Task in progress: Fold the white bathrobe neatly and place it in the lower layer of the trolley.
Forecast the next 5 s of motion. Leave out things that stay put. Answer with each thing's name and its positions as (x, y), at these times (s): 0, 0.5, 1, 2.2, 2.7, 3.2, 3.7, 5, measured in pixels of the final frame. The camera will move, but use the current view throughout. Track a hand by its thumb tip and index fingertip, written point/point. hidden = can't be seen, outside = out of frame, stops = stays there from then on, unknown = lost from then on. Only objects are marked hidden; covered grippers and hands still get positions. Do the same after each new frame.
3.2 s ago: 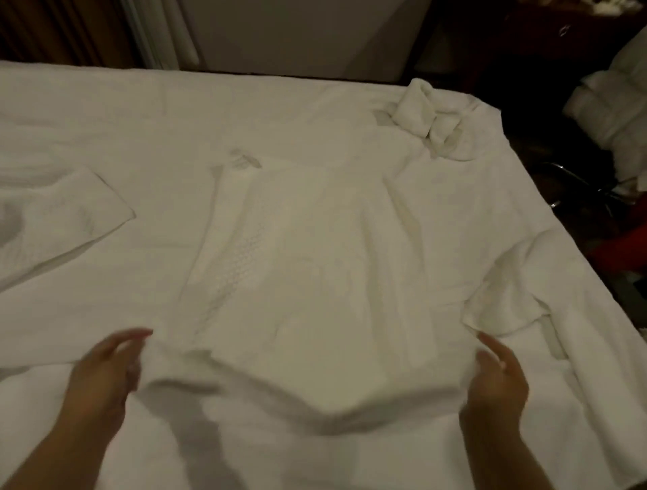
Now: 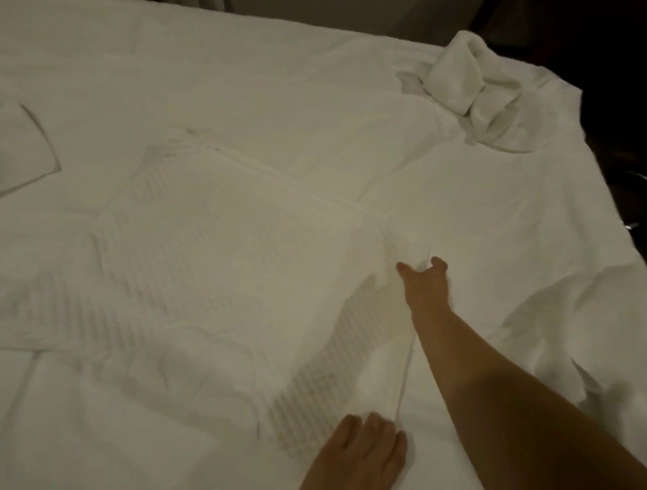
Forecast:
white quilted towel: (243, 293) (281, 295) (166, 267) (183, 263) (176, 265) (101, 339) (212, 245) (248, 283)
left hand: (376, 439)/(382, 438) (239, 389)/(264, 393) (70, 304)/(71, 302) (102, 305)/(55, 287) (78, 316)/(83, 310) outside/(28, 295) (148, 212)/(153, 201) (217, 254)/(221, 267)
right hand: (399, 261)/(430, 258) (447, 221)/(446, 237) (238, 126)/(220, 115) (184, 242)/(209, 213) (213, 361)/(187, 327) (136, 447)/(143, 389) (299, 203)/(307, 200) (315, 217)/(326, 219)

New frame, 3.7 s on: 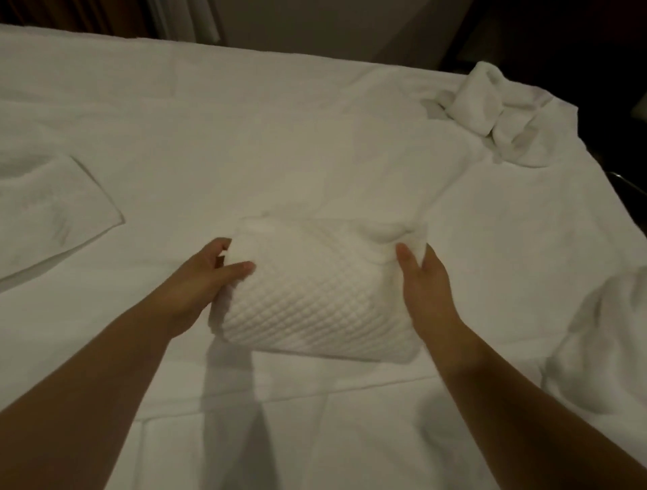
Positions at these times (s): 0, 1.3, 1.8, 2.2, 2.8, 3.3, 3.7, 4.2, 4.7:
white quilted towel: (318, 288) (355, 306) (354, 320) (527, 403) outside outside (617, 438) (546, 421) (526, 417)
left hand: (260, 262)/(254, 249) (336, 298)/(310, 306) (318, 297)/(304, 288) (459, 379)/(414, 291) (576, 417)/(518, 367) (529, 423)/(512, 413) unknown
right hand: (401, 240)/(397, 235) (392, 247)/(397, 248) (365, 328)/(406, 314) (489, 380)/(515, 336) outside/(624, 410) (620, 447)/(572, 383) unknown

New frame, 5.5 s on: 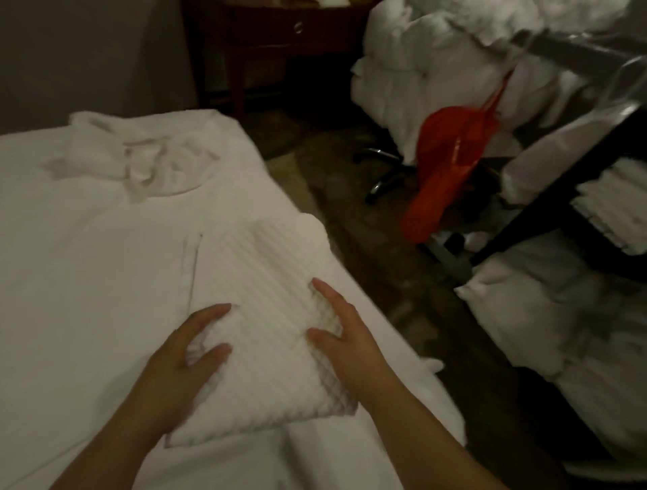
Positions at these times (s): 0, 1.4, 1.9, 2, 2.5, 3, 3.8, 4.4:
white quilted towel: (263, 328) outside outside outside outside outside hidden hidden
left hand: (228, 341)/(234, 310) outside unknown
right hand: (307, 324)/(307, 276) outside unknown

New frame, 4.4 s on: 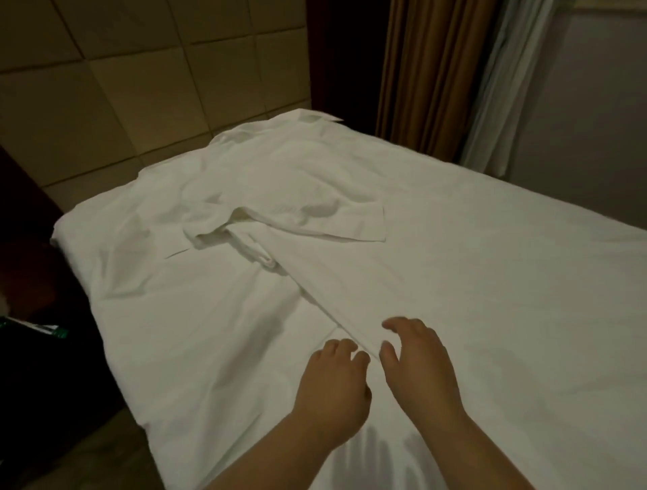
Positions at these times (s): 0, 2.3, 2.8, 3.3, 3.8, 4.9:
white quilted towel with blue label: (283, 197) (303, 321) (291, 328) (275, 339) (253, 397) (322, 293)
left hand: (361, 432)/(364, 399) (213, 337)/(210, 317) (197, 291)/(188, 299) (140, 386)/(131, 388) (101, 432)/(94, 435) (283, 206)/(282, 202)
right hand: (383, 335)/(379, 313) (377, 454)/outside outside outside outside (395, 262)/(417, 252)

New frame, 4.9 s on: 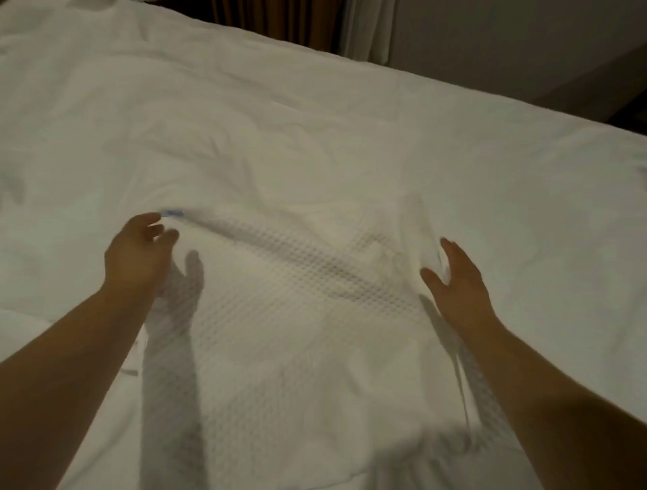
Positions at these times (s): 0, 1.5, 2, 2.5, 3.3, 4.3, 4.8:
white quilted towel with blue label: (308, 338) (638, 196) (534, 304) (469, 371) (516, 397) (445, 365) (440, 363)
left hand: (175, 228)/(163, 216) (387, 108)/(381, 95) unknown
right hand: (421, 268)/(439, 237) outside unknown

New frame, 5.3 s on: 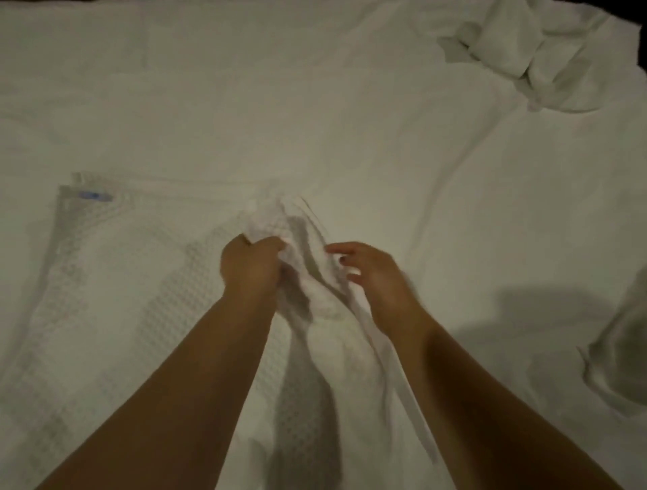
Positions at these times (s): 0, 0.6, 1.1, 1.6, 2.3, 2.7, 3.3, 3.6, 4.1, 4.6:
white quilted towel with blue label: (202, 343) (217, 341) (232, 296) (225, 327) (222, 342) (199, 350) (202, 322) (160, 348) (76, 352) (103, 332)
left hand: (283, 237)/(274, 235) (248, 231)/(220, 213) (404, 179)/(399, 179) (325, 350)/(308, 316) outside/(313, 441) outside (310, 449)/(309, 427) (185, 455)/(199, 450) outside (98, 456)/(99, 409)
right hand: (339, 260)/(321, 250) (397, 203)/(399, 209) (451, 242)/(429, 253) (420, 322)/(420, 334) (399, 438)/(399, 433) (398, 333)/(400, 344) (391, 212)/(397, 223) (351, 154)/(349, 164) (35, 174)/(27, 192) (118, 367)/(140, 322)

